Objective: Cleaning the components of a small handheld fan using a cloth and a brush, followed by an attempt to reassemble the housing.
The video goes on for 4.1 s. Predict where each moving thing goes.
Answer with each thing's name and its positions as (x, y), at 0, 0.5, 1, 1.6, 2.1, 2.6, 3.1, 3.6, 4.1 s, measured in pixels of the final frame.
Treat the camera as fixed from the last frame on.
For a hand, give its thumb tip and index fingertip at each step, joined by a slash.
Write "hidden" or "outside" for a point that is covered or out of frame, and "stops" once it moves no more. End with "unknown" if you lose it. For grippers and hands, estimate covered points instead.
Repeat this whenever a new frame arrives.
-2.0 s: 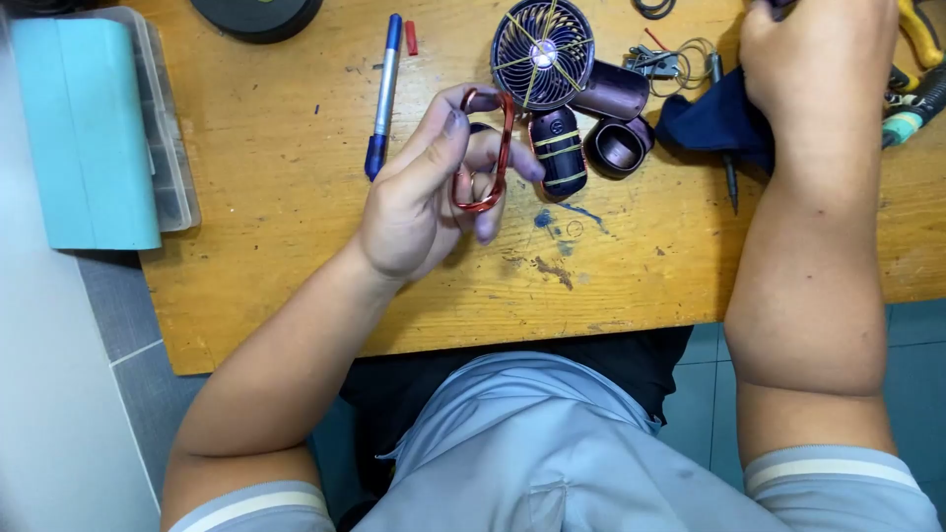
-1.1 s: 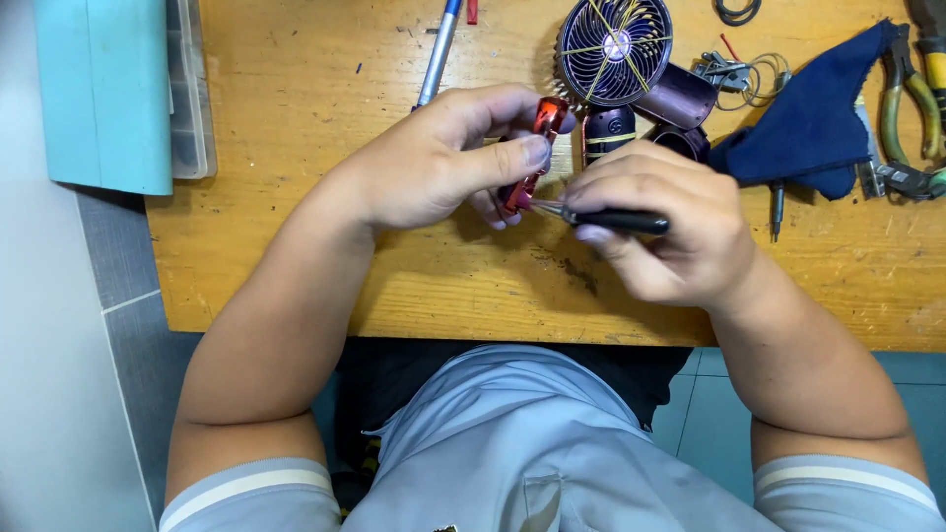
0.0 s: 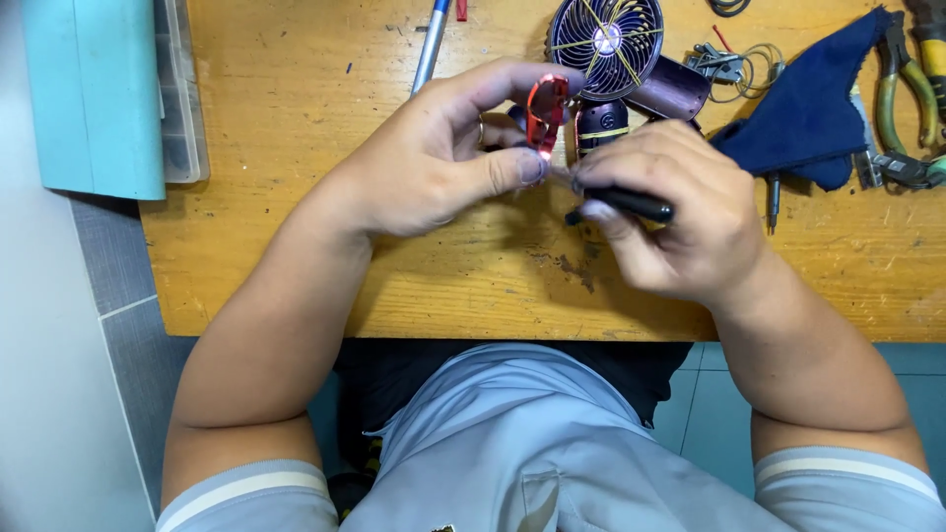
red plastic trim frame: (547, 117) (556, 138) (564, 136) (567, 148) (562, 147) (561, 148) (563, 160) (566, 147) (561, 136)
black-handled brush with purple bristles: (603, 192) (687, 150) (650, 174) (701, 161) (665, 169) (727, 162) (671, 149) (701, 166) (654, 167)
left hand: (544, 163)/(574, 85) (554, 182)/(589, 86) (548, 178)/(594, 90) (550, 188)/(604, 107) (549, 183)/(597, 104) (559, 193)/(595, 95) (560, 199)/(600, 103) (562, 196)/(602, 100) (557, 177)/(589, 93)
right hand: (595, 195)/(594, 174) (669, 169)/(662, 149) (641, 180)/(630, 162) (714, 164)/(699, 138) (670, 172)/(663, 148) (723, 158)/(725, 130) (677, 145)/(673, 134) (700, 174)/(693, 144) (648, 184)/(655, 155)

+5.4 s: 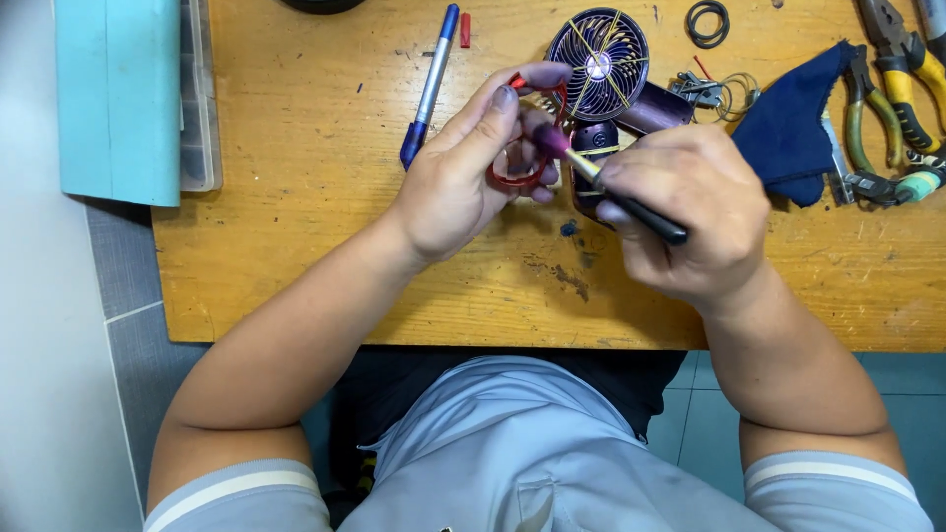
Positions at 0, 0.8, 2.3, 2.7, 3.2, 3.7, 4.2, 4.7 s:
red plastic trim frame: (526, 134) (565, 152) (540, 161) (536, 137) (599, 176) (596, 156) (607, 149) (614, 165)
black-handled brush with purple bristles: (609, 185) (642, 206) (641, 207) (673, 173) (667, 250) stops
purple handheld fan with rubber bands: (596, 95) (596, 95) (596, 95) (596, 95) (596, 95) (596, 95) (605, 71) (571, 115)
left hand: (508, 97)/(560, 79) (554, 162)/(585, 106) (521, 123)/(589, 129) (519, 114)/(573, 106) (581, 203)/(597, 129) (574, 204)/(555, 207) (553, 168)/(543, 129) (564, 194)/(587, 151)
right hand: (596, 214)/(600, 189) (634, 219)/(639, 180) (613, 226)/(613, 204) (641, 206)/(639, 194) (584, 235)/(626, 122) (577, 186)/(624, 137) (589, 168)/(625, 111) (578, 184)/(625, 115)

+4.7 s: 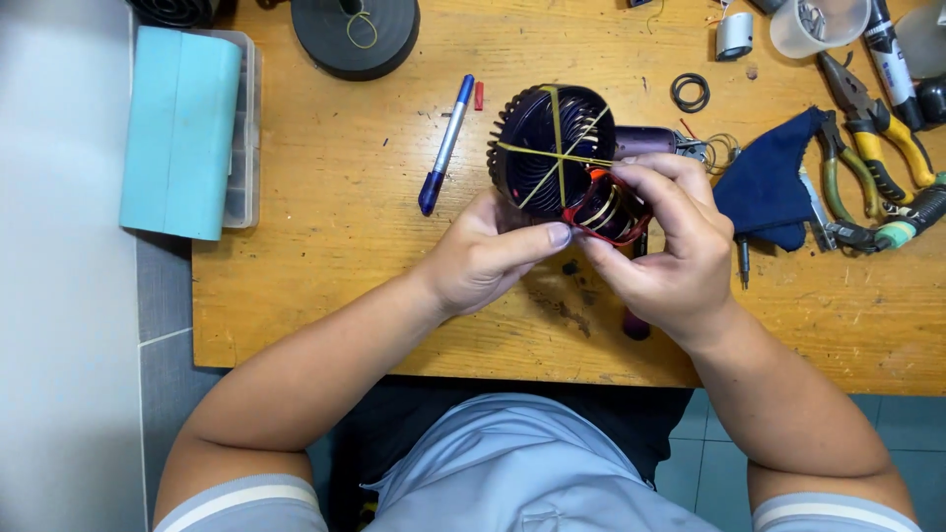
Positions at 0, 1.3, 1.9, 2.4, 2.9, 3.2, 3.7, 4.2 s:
red plastic trim frame: (608, 210) (592, 193) (588, 197) (587, 193) (593, 197) (577, 206) (552, 221) hidden
purple handheld fan with rubber bands: (569, 167) (534, 140) (529, 136) (518, 140) (518, 139) (578, 161) (637, 184) (624, 177)
left hand: (564, 234)/(583, 197) (548, 205)/(565, 162) (539, 201)/(557, 165) (534, 200)/(555, 170) (539, 201)/(569, 177) (560, 216)/(574, 201) (577, 228)/(579, 186) (563, 218)/(562, 205)
right hand: (577, 226)/(616, 167) (614, 211)/(609, 164) (604, 227)/(613, 187) (574, 238)/(575, 211) (575, 263)/(603, 179) (612, 208)/(612, 165) (595, 218)/(588, 194) (587, 225)/(585, 194)

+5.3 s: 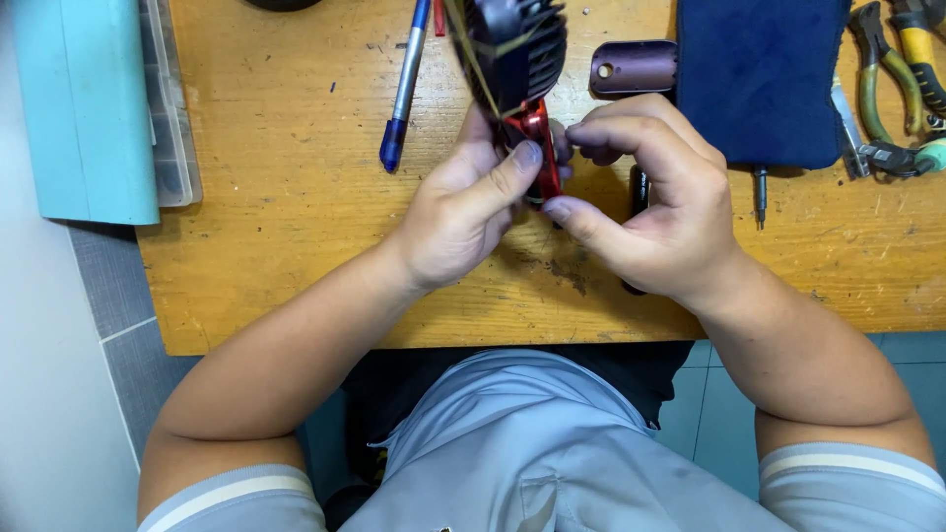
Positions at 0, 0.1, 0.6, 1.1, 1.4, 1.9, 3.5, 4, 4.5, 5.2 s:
red plastic trim frame: (542, 149) (554, 150) (587, 137) (552, 159) (552, 164) (561, 163) (587, 136) (590, 131) (596, 139) (596, 161)
purple handheld fan with rubber bands: (514, 74) (481, 99) (498, 109) (492, 166) (497, 175) (509, 172) (507, 145) (511, 139) (513, 146) (531, 163)
left hand: (530, 157)/(544, 115) (540, 170)/(559, 119) (550, 199)/(541, 69) (537, 188)/(536, 119) (526, 172)/(522, 155) (530, 163)/(519, 167) outside unknown
right hand: (550, 193)/(576, 134) (550, 184)/(581, 136) (601, 155)/(615, 130) (561, 163)/(565, 139) (554, 168)/(560, 142) (563, 163)/(561, 150) (610, 142)/(624, 112) (613, 137)/(626, 106) (619, 152)/(633, 124) (624, 166)/(646, 148)

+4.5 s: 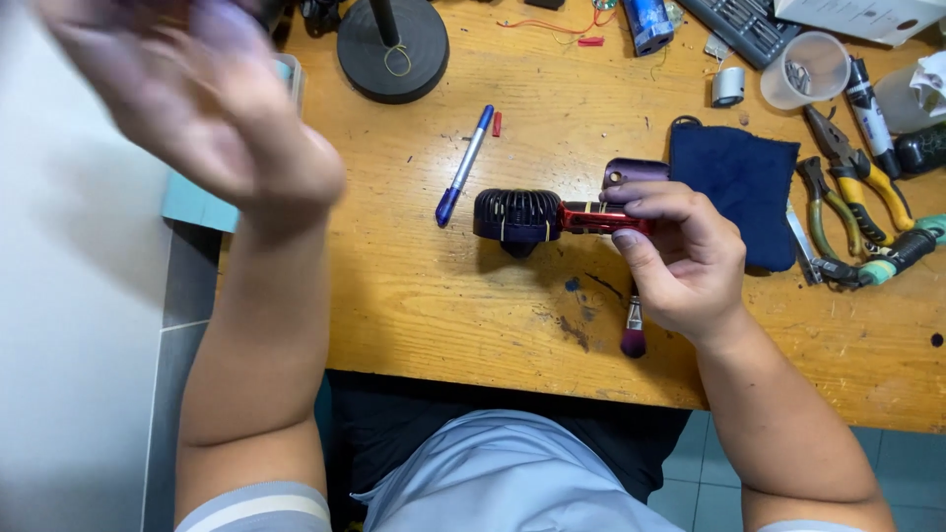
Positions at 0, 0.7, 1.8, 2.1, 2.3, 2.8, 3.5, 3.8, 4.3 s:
red plastic trim frame: (605, 220) (603, 234) (591, 225) (596, 227) (599, 228) (617, 257) (591, 260) (591, 259) (584, 232)
purple handheld fan with rubber bands: (542, 217) (555, 230) (545, 219) (559, 214) (555, 220) (600, 241) (601, 210) (604, 209) (627, 219)
left hand: (315, 61)/(312, 25) (565, 242)/(563, 212) (552, 225)/(547, 211) (555, 222)/(555, 216) (566, 230)/(566, 207) (573, 250)/(579, 236) (581, 273)/(592, 230) (582, 269)/(595, 235) (546, 242)/(555, 210)
right hand: (620, 231)/(632, 214) (624, 241)/(640, 230) (618, 233)/(626, 213) (616, 231)/(623, 221) (616, 237)/(623, 217) (610, 323)/(664, 218) (593, 288)/(612, 238) (606, 278)/(610, 250) (604, 270)/(634, 211)

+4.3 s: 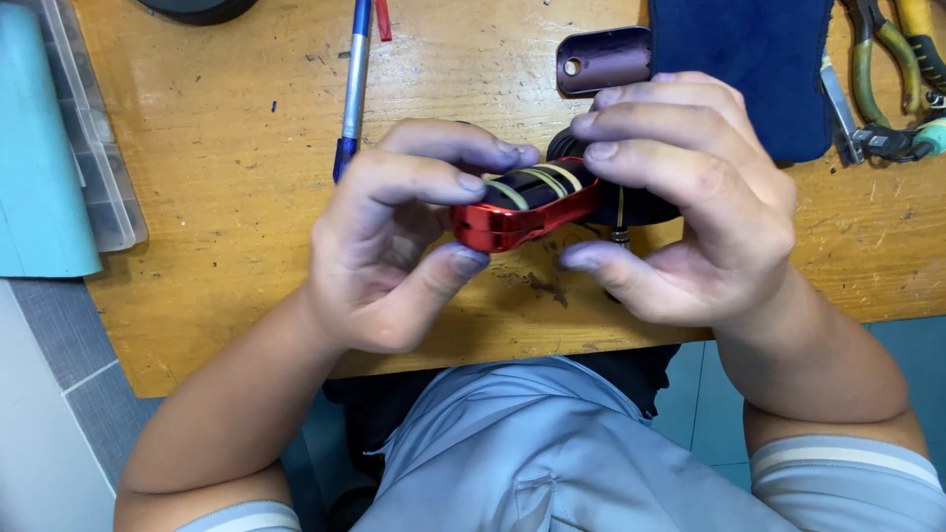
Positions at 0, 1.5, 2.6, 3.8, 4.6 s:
red plastic trim frame: (525, 214) (505, 230) (492, 221) (508, 211) (481, 224)
purple handheld fan with rubber bands: (587, 183) (562, 197) (567, 181) (589, 168) (591, 198)
left hand: (466, 251)/(469, 197) (496, 254)/(509, 206) (508, 240)/(490, 208) (468, 254)/(499, 120) (459, 196)/(526, 203)
right hand: (565, 259)/(599, 159) (548, 217)/(564, 204) (547, 214)/(555, 180) (571, 226)/(576, 194) (547, 254)/(620, 165)

